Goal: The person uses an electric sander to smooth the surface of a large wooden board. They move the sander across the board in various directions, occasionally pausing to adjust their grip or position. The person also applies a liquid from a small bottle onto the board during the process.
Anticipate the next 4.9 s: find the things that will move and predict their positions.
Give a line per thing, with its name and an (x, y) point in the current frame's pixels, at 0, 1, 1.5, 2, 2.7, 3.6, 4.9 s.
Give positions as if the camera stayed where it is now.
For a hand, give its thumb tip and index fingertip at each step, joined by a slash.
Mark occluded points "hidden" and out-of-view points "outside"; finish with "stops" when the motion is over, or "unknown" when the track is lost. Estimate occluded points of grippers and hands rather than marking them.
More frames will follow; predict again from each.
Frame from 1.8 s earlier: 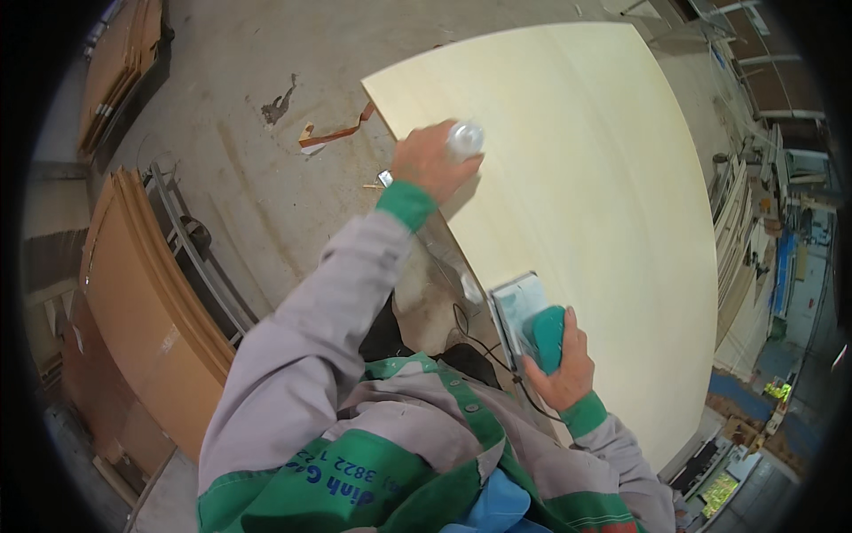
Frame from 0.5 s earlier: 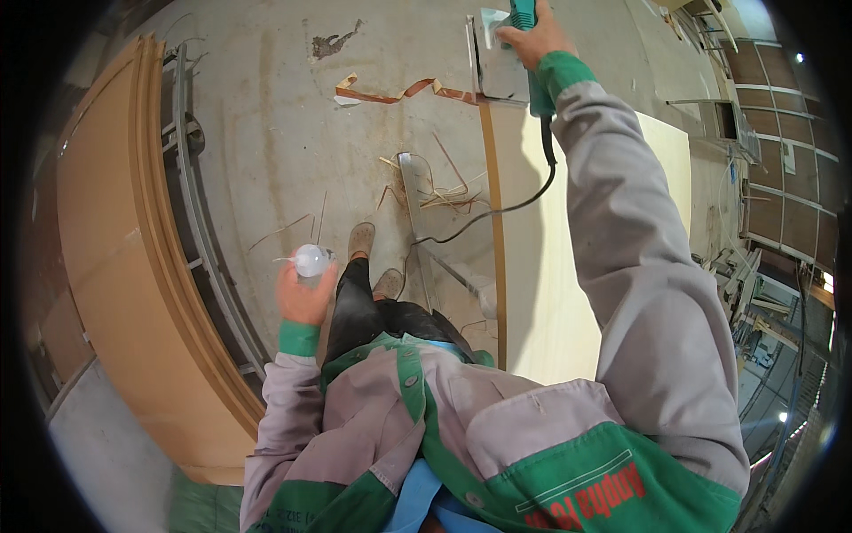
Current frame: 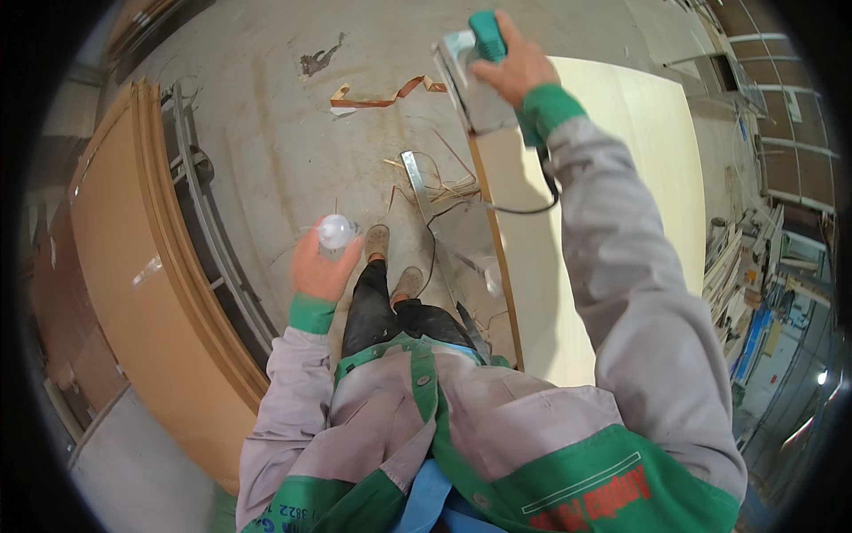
teal electric sander: (485, 73) (603, 259) (574, 331) (673, 311) (665, 236) (638, 289) (565, 265)
small translucent squeeze bottle: (334, 233) (431, 164) (489, 132) (466, 134) (485, 142) (459, 86) (485, 93)
left hand: (360, 243)/(335, 222) (444, 189)/(443, 165) (494, 150)/(495, 128) (481, 158)/(476, 126) (494, 164)/(493, 139) (472, 107)/(474, 85) (493, 116)/(490, 92)
right hand: (479, 66)/(505, 26) (587, 272)/(635, 252) (551, 345)/(602, 331) (683, 301)/(703, 314) (678, 231)/(705, 234) (637, 288)/(670, 302) (550, 267)/(608, 280)

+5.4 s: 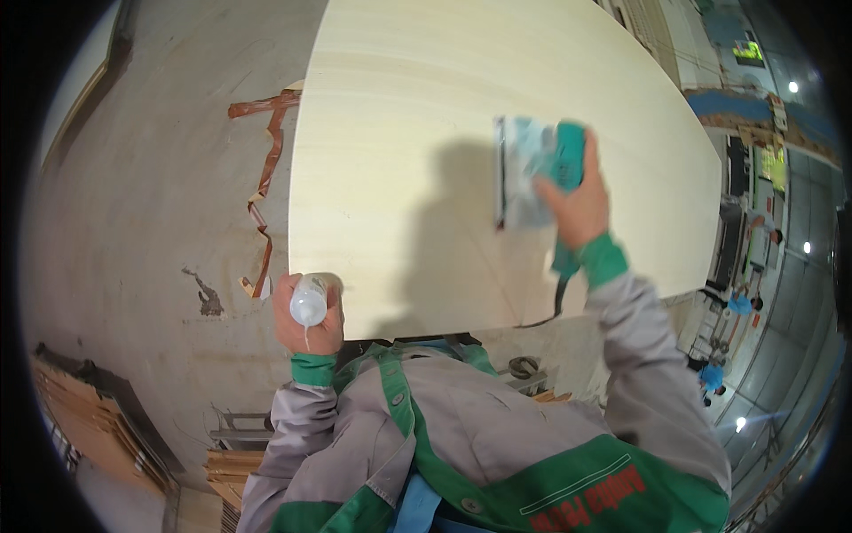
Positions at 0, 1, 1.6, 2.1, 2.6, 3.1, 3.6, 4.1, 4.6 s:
teal electric sander: (543, 171) (352, 173) (354, 85) (326, 343) (433, 177) (448, 234) outside (356, 157) (495, 267)
small translucent squeeze bottle: (310, 301) (285, 277) (234, 380) (240, 373) (263, 274) (285, 262) (285, 279) (282, 252) (278, 258)
left hand: (334, 288)/(304, 279) (319, 286)/(290, 273) (250, 370)/(236, 367) (256, 363)/(241, 357) (288, 271)/(266, 261) (310, 259)/(281, 241) (304, 269)/(274, 256) (302, 254)/(274, 238) (303, 256)/(275, 239)
right hand: (540, 180)/(588, 129) (352, 191)/(366, 87) (329, 75)/outside (352, 358)/(323, 294) (434, 187)/(468, 98) (455, 263)/(484, 183) outside (367, 174)/(379, 78) (489, 290)/(534, 224)

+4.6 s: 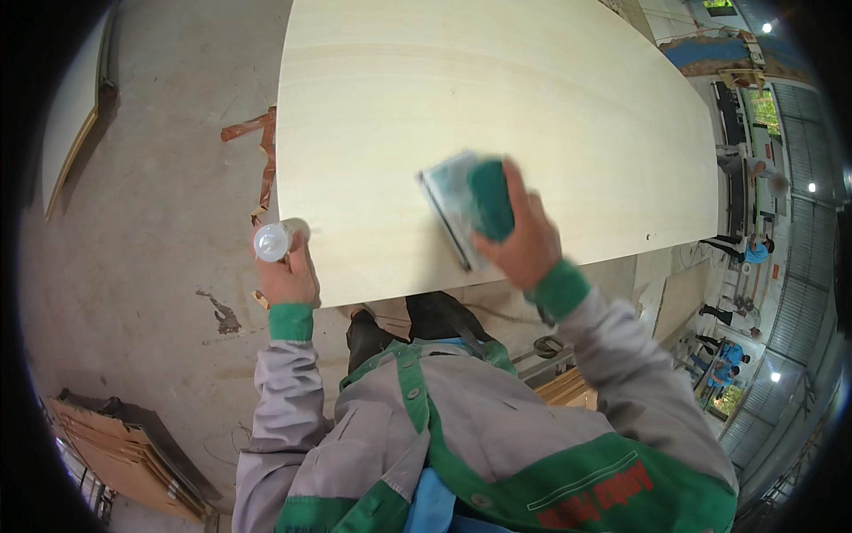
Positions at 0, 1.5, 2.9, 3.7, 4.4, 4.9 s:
teal electric sander: (475, 208) (327, 308) (592, 225) (616, 239) (606, 266) (339, 255)
small translucent squeeze bottle: (274, 241) (229, 353) (226, 369) (579, 145) (609, 151) (609, 151)
left hand: (297, 235)/(270, 225) (245, 325)/(235, 324) (248, 353)/(222, 345) (570, 159)/(558, 123) (457, 283)/(452, 236) (311, 290)/(322, 288)
right hand: (475, 235)/(503, 158) (368, 332)/(325, 270) (590, 216)/(635, 190) (609, 256)/(646, 221) (608, 275)/(640, 248) (350, 270)/(364, 186)

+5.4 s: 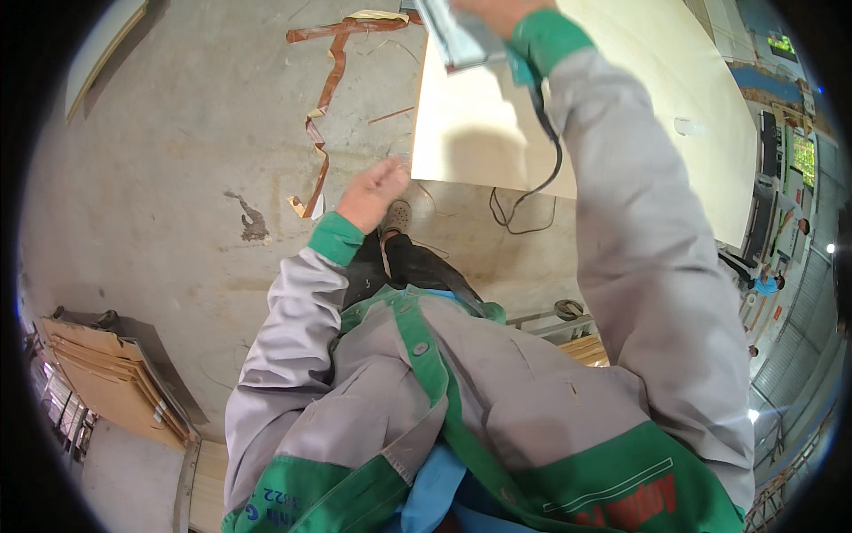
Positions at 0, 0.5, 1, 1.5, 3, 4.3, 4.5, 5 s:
teal electric sander: (469, 33) (463, 156) (418, 118) (592, 189) (581, 119) outside outside outside
left hand: (397, 167)/(399, 157) (502, 142)/(472, 139) (487, 74)/(442, 77) (658, 193)/(630, 180) (408, 157)/(428, 154) (552, 15)/outside (564, 0)/outside outside
right hand: outside (429, 202)/(437, 149) (403, 143)/(424, 112) (594, 211)/(603, 191) (582, 129)/(617, 75) (470, 47)/(500, 5) (466, 33)/(493, 3) outside

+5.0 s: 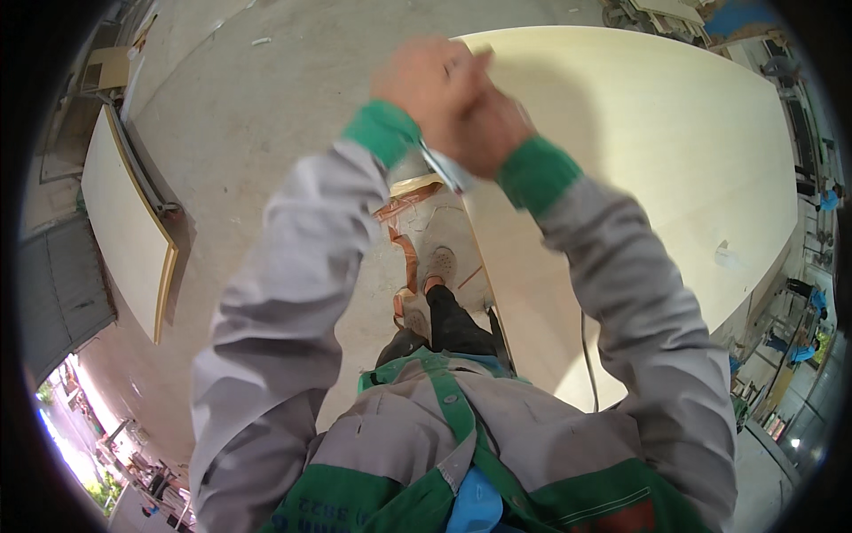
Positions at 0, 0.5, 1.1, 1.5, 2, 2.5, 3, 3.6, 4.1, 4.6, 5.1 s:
teal electric sander: (446, 147) (443, 91) (453, 49) (481, 79) (598, 264) (528, 206) (467, 25) (628, 207) (618, 381) (622, 254) (568, 41)
left hand: (475, 77)/(466, 69) (467, 25)/(454, 17) outside (511, 11)/(495, 15) (643, 311)/(633, 295) (588, 245)/(583, 239) outside (668, 181)/(657, 174) (642, 411)/(640, 400) (669, 285)/(657, 273) (595, 7)/(570, 11)
right hand: (434, 113)/(440, 79) (431, 65)/(439, 43) (439, 20)/(448, 19) (470, 49)/(475, 34) (584, 314)/(612, 283) (523, 286)/(539, 252) outside (616, 226)/(653, 197) (596, 415)/(624, 409) (615, 314)/(653, 284) (581, 53)/(597, 18)

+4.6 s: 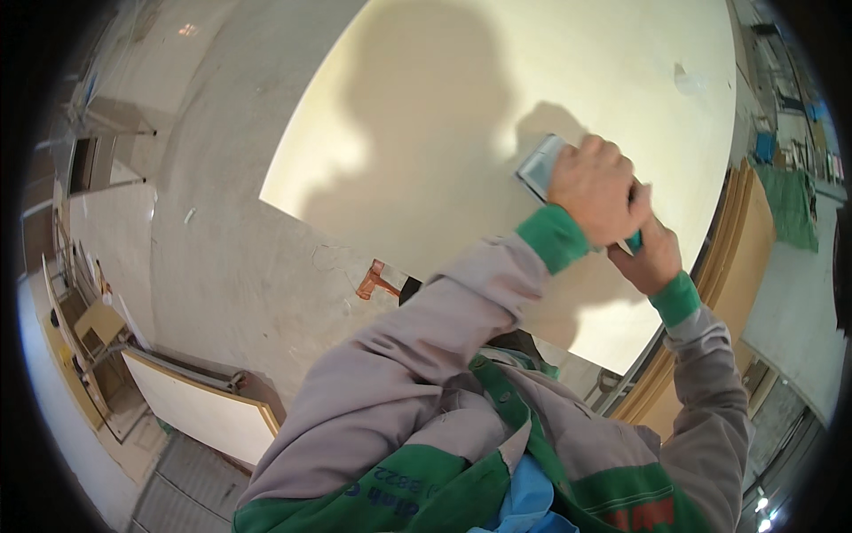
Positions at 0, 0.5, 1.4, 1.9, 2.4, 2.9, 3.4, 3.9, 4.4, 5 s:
teal electric sander: (575, 189) (352, 53) (425, 270) (578, 199) (403, 293) (297, 67) (318, 99) (277, 172) outside outside
left hand: (640, 190)/(621, 184) outside/(331, 19) (404, 240)/(383, 235) (604, 157)/(561, 150) (377, 278)/(365, 273) (288, 18)/(290, 31) (347, 61)/(340, 57) (279, 182)/(290, 157) outside outside
right hand: (610, 244)/(627, 190) (367, 58)/(348, 7) (445, 292)/(405, 258) (583, 219)/(586, 160) (425, 317)/(381, 281) (310, 68)/(299, 24) (313, 119)/(363, 82) (270, 218)/(313, 177) outside (355, 6)/(406, 5)

